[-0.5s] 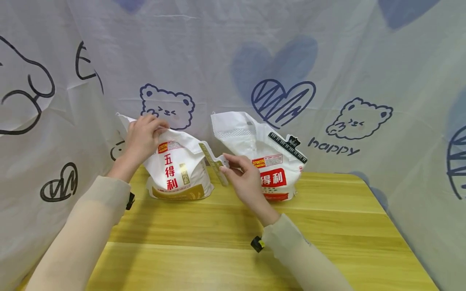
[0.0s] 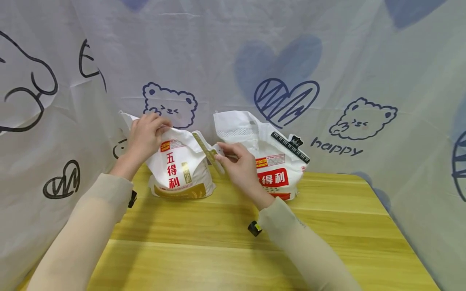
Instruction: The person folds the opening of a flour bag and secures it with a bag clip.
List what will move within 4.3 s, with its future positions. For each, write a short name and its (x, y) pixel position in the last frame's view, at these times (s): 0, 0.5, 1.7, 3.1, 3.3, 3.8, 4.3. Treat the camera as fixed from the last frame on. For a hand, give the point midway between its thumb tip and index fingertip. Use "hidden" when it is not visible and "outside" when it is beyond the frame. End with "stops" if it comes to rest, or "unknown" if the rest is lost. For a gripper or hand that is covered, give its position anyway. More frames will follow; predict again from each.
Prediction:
gold and white bag clip: (209, 153) (202, 140) (191, 129) (188, 139) (189, 138) (190, 138) (192, 140)
right hand: (216, 150) (210, 138) (198, 125) (194, 136) (194, 136) (198, 125) (206, 128)

